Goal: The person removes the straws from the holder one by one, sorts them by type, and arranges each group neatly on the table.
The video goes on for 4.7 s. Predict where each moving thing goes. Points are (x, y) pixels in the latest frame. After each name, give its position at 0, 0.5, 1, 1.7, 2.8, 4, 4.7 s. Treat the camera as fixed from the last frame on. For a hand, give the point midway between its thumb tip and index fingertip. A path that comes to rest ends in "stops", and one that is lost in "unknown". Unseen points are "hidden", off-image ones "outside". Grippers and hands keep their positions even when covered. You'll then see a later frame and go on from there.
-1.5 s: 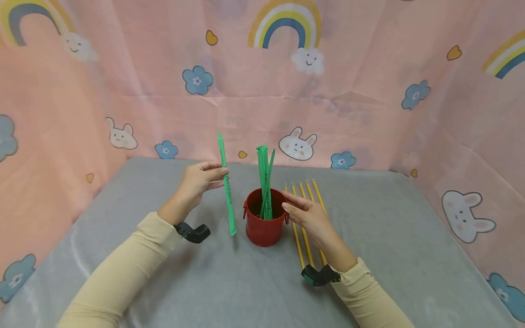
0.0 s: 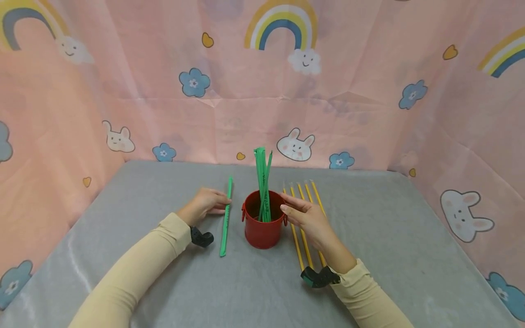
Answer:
green wrapped straw: (266, 186) (266, 186) (266, 186) (266, 186) (266, 186) (264, 180) (252, 168)
left hand: (238, 199) (237, 202) (236, 185) (264, 172) (275, 177) (270, 170) (260, 152)

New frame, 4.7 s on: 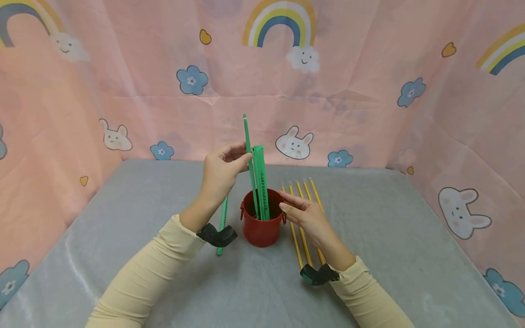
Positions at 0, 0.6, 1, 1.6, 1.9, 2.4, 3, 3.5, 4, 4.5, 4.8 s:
green wrapped straw: (251, 167) (237, 158) (234, 163) (224, 174) (218, 185) (215, 201) (214, 212) (216, 215) (216, 217) stops
left hand: (258, 150) (241, 139) (236, 141) (228, 153) (226, 162) (226, 179) (225, 191) (226, 194) stops

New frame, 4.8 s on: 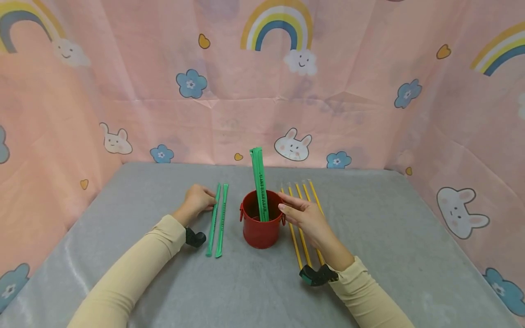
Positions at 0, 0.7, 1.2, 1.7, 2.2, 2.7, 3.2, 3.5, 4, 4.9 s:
green wrapped straw: hidden hidden (257, 185) (257, 185) (257, 185) (257, 185) (257, 184) (256, 182) (253, 175) (244, 158)
left hand: (225, 199) (229, 176) (241, 171) (254, 171) (262, 169) (263, 170) (262, 169) (261, 166) (258, 157) (246, 132)

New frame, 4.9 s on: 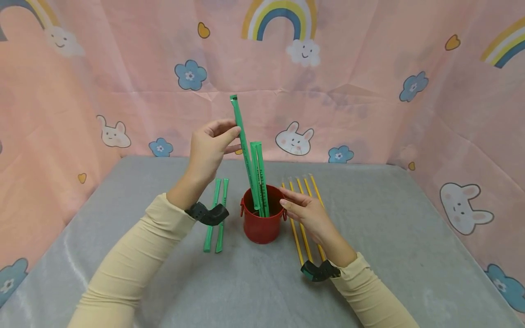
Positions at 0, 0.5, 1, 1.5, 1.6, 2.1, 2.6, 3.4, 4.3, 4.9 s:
green wrapped straw: (245, 153) (236, 148) (223, 149) (213, 164) (213, 170) (209, 184) (207, 197) (203, 213) stops
left hand: (248, 126) (237, 120) (224, 122) (216, 134) (216, 139) (216, 153) (216, 168) (216, 185) stops

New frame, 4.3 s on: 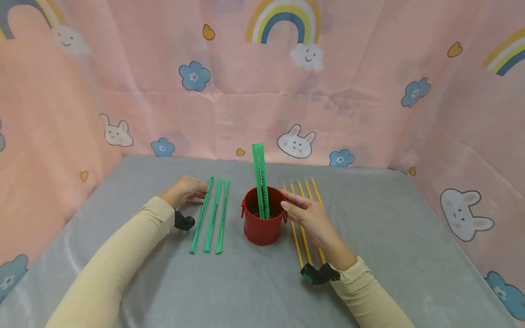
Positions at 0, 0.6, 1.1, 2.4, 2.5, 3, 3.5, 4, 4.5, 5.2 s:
green wrapped straw: (258, 181) (258, 181) (258, 181) (258, 181) (258, 181) (258, 181) (258, 181) (259, 181) (256, 179) (251, 169)

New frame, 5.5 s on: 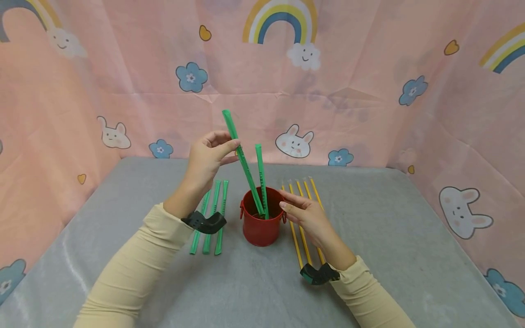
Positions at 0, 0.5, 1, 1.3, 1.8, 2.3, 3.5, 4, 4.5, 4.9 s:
green wrapped straw: (244, 163) (230, 149) (215, 140) (207, 144) (203, 156) (199, 165) (193, 200) (191, 208) (190, 212) (192, 214)
left hand: (245, 140) (227, 125) (212, 117) (208, 120) (208, 132) (207, 140) (210, 172) (211, 181) (208, 185) (210, 189)

